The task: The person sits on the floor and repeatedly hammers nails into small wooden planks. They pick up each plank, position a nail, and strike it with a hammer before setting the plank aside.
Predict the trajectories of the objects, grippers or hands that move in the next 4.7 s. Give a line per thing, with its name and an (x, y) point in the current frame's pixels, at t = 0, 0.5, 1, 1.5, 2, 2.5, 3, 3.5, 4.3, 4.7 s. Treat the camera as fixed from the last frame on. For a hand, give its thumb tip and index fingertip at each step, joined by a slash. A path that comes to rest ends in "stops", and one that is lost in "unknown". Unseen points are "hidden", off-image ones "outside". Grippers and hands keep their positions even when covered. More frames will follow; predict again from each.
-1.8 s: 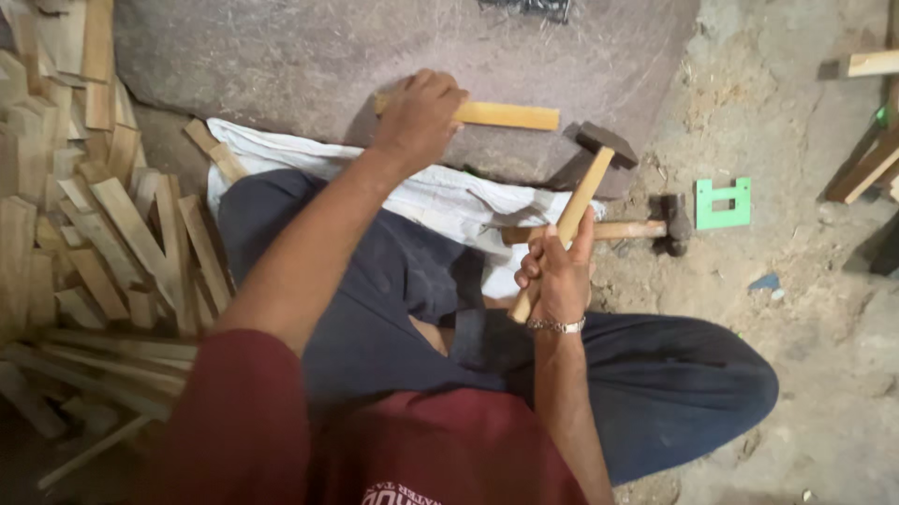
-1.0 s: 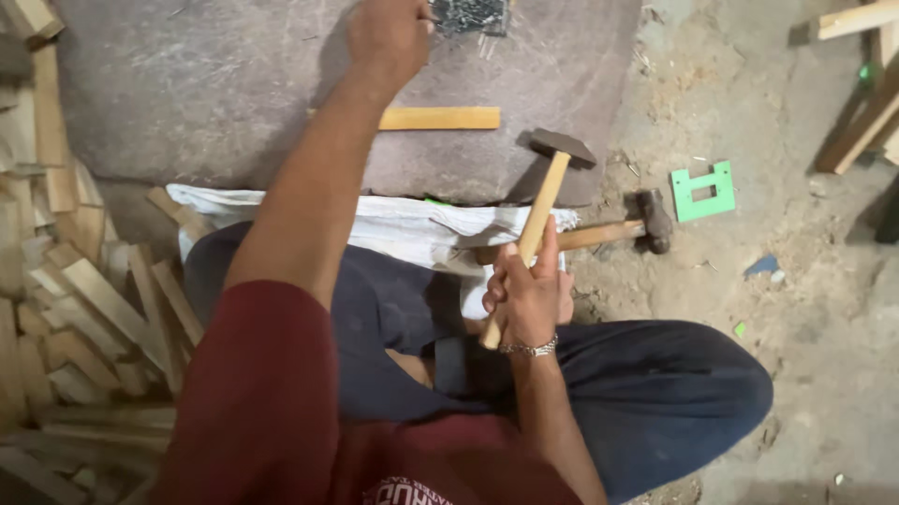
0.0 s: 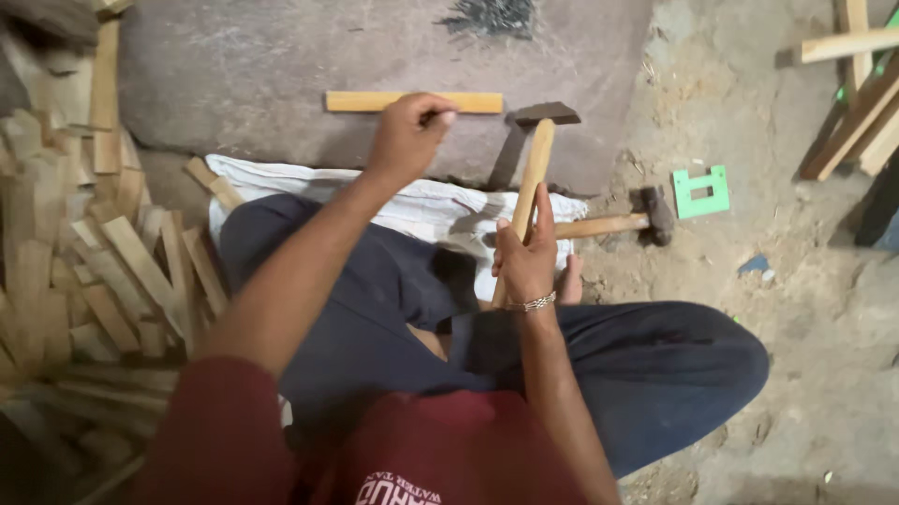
hammer with light wooden handle: (528, 189) (536, 185) (531, 178) (519, 141) (516, 151) (541, 198) (543, 209) (549, 200) (552, 180) (541, 196)
small yellowish wooden plank: (414, 102) (414, 102) (414, 102) (414, 102) (414, 102) (407, 99) (420, 118) (439, 104) (417, 108) (417, 108)
left hand: (446, 117)/(450, 111) (486, 91)/(491, 80) (490, 96)/(498, 82) (485, 93)/(475, 36) (472, 97)/(464, 34) (480, 99)/(478, 73) (373, 95)/(343, 79) (439, 91)/(439, 76) (449, 30)/(447, 24) (489, 96)/(491, 88)
right hand: (500, 226)/(541, 186) (508, 220)/(548, 182) (502, 221)/(542, 178) (499, 195)/(523, 148) (504, 214)/(526, 172) (517, 228)/(552, 189) (516, 234)/(558, 198) (522, 229)/(565, 195) (519, 222)/(551, 180) (514, 231)/(553, 187)

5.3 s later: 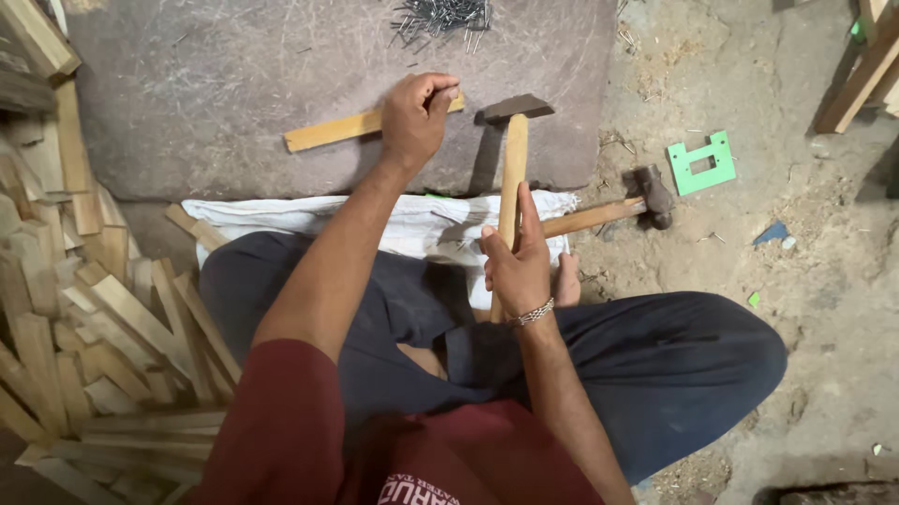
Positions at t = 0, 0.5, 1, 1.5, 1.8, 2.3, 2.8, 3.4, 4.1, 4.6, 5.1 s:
hammer with light wooden handle: (513, 189) (509, 151) (506, 116) (515, 158) (497, 225) (483, 235) (491, 207) (457, 214) (500, 208) stops
small yellowish wooden plank: (375, 122) (375, 122) (375, 122) (375, 122) (352, 129) (675, 13) hidden hidden (830, 76) stops
small wooden plank with striped grain: hidden hidden hidden hidden hidden hidden hidden (63, 351) (287, 135) (354, 116) (350, 120)
left hand: (452, 91)/(450, 83) (454, 97)/(442, 63) (447, 93)/(420, 32) (434, 95)/(422, 42) (383, 125)/(378, 96) outside (132, 222)/(119, 208) (152, 345)/(146, 350) (275, 123)/(285, 109) (373, 130)/(369, 102) (378, 24)/(374, 25)
right hand: (484, 232)/(526, 183) (489, 221)/(519, 174) (484, 201)/(514, 143) (498, 227)/(521, 176) (475, 257)/(507, 217) (466, 252)/(494, 210) (512, 234)/(475, 240) (443, 238)/(473, 197) (482, 240)/(516, 200) (483, 238)/(525, 201) (482, 235)/(528, 198)

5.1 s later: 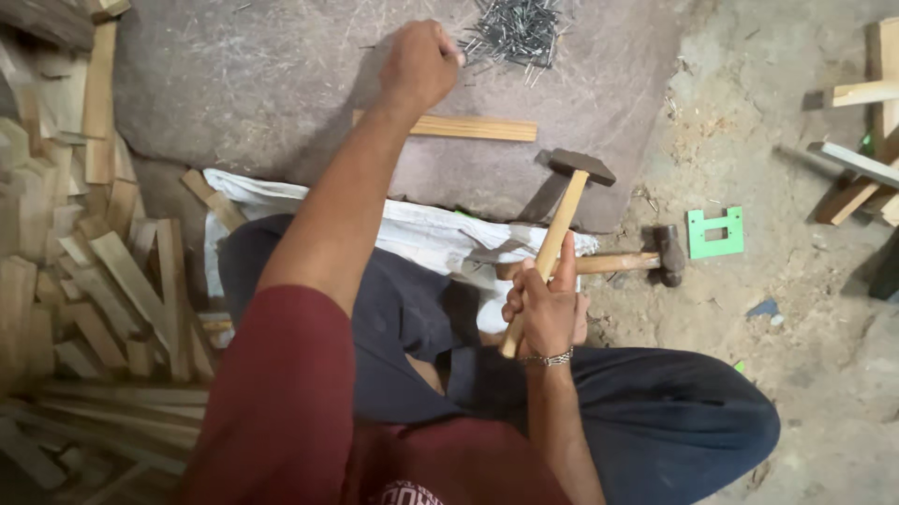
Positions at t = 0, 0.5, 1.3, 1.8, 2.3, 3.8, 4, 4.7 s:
hammer with light wooden handle: (552, 241) (570, 223) (556, 229) (559, 210) (582, 192) (561, 266) (563, 264) (549, 242)
small wooden plank with striped grain: (445, 126) (445, 126) (445, 126) (445, 126) (445, 126) (437, 158) (440, 149) (433, 136)
left hand: (449, 52)/(444, 52) (434, 100)/(427, 89) (505, 130)/(511, 121) (507, 139)/(511, 123) (501, 133)/(500, 76) (436, 185)/(426, 147) (458, 171)/(456, 149) (515, 103)/(501, 97)
right hand: (527, 264)/(571, 235) (530, 255)/(580, 219) (523, 269)/(566, 225) (530, 260)/(568, 223) (543, 257)/(586, 220) (533, 294)/(578, 254) (537, 292)/(580, 253) (518, 288)/(553, 246)

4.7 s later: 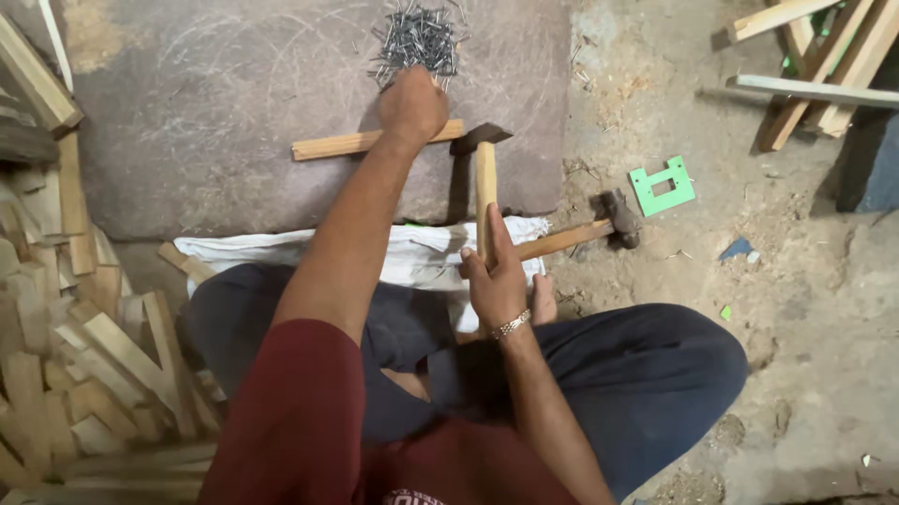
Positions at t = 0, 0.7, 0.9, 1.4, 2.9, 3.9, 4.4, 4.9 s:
hammer with light wooden handle: (487, 210) (492, 223) (493, 220) (485, 207) (487, 259) (491, 233) (430, 235) (458, 238)
small light wooden plank: hidden hidden hidden hidden hidden hidden (31, 331) (23, 234)
left hand: (439, 93)/(425, 90) (447, 118)/(451, 107) (446, 119)/(451, 108) (449, 121)/(449, 108) (387, 146)/(383, 138) (167, 236)/(154, 229) (114, 351)/(93, 341) (44, 252)/(66, 230)
right hand: (466, 258)/(493, 214) (469, 255)/(505, 211) (468, 253)/(505, 209) (462, 237)/(494, 188) (464, 279)/(499, 244) (508, 256)/(487, 249) (414, 256)/(442, 219) (441, 261)/(471, 224)

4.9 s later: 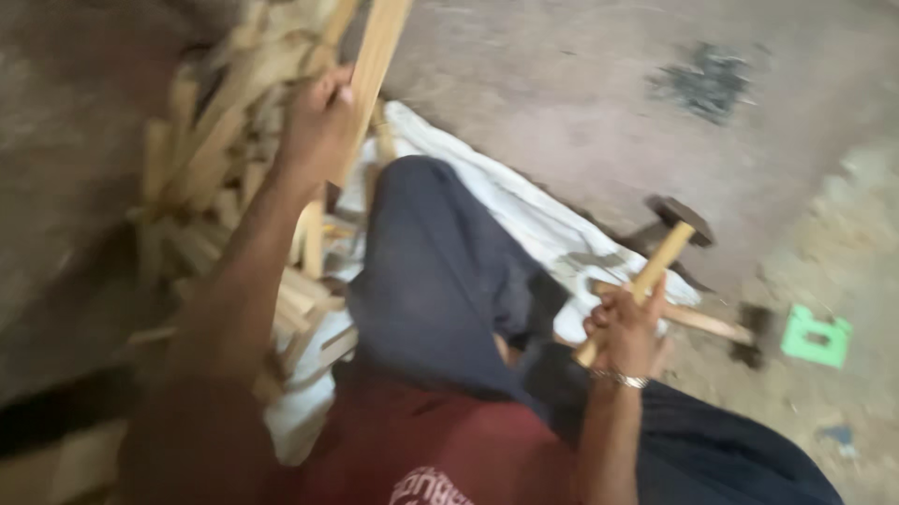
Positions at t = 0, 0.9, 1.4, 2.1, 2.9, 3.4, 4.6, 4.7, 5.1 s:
hammer with light wooden handle: (646, 278) (689, 284) (685, 274) (678, 274) (716, 298) (671, 245) (707, 247) (714, 230) (711, 223)
small light wooden plank: (368, 77) (613, 143) stops
left hand: (347, 96)/(364, 87) (655, 82)/(649, 82) (660, 69)/(652, 66) (644, 197)/(652, 195) (663, 241)/(653, 239) (627, 179)/(629, 171) (667, 167)/(677, 151) (661, 164)/(675, 131) (657, 166)/(676, 108)
right hand: (623, 288)/(660, 271) (659, 289)/(706, 280) (641, 293)/(693, 282) (648, 289)/(696, 271) (686, 299)/(735, 294) (627, 279)/(678, 251) (659, 277)/(717, 252) (663, 275)/(717, 249) (664, 260)/(712, 228)

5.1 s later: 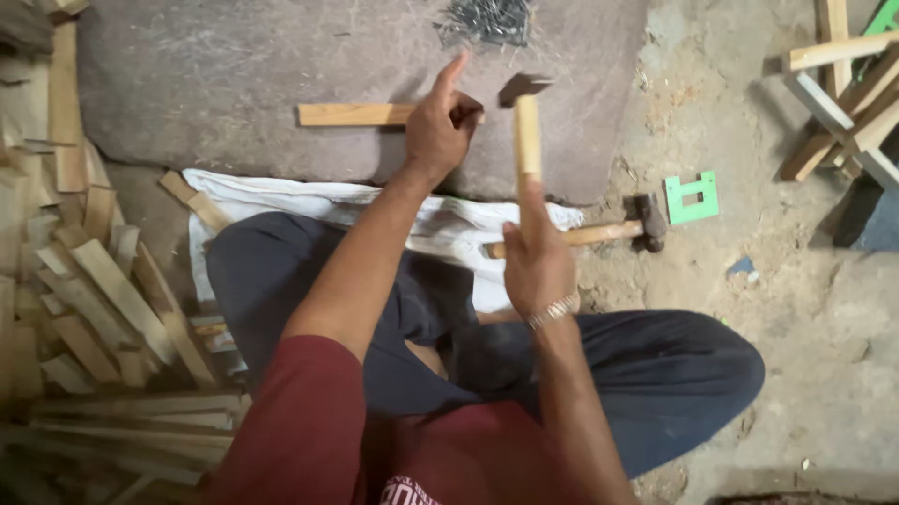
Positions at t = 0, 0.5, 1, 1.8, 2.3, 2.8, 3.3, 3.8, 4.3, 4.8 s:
hammer with light wooden handle: (530, 168) (517, 169) (538, 228) (547, 238) (551, 228) (545, 221) (515, 196) (538, 230) (537, 225) (536, 160)
small light wooden plank: (389, 114) (389, 114) (389, 114) (406, 142) (420, 126) (398, 129) stops
left hand: (475, 117)/(461, 55) (461, 113)/(450, 64) (464, 119)/(461, 89) (373, 136)/(331, 103) (452, 108)/(444, 100) (481, 60)/(472, 50) (443, 175)/(448, 165) (480, 112)/(482, 101) (483, 113)/(484, 106) (478, 118)/(468, 65)
right hand: (507, 219)/(532, 174) (496, 231)/(519, 187) (512, 263)/(549, 214) (520, 263)/(562, 221) (523, 260)/(565, 217) (516, 254)/(555, 213) (495, 245)/(525, 198) (513, 266)/(550, 220) (511, 263)/(547, 217) (511, 224)/(544, 180)

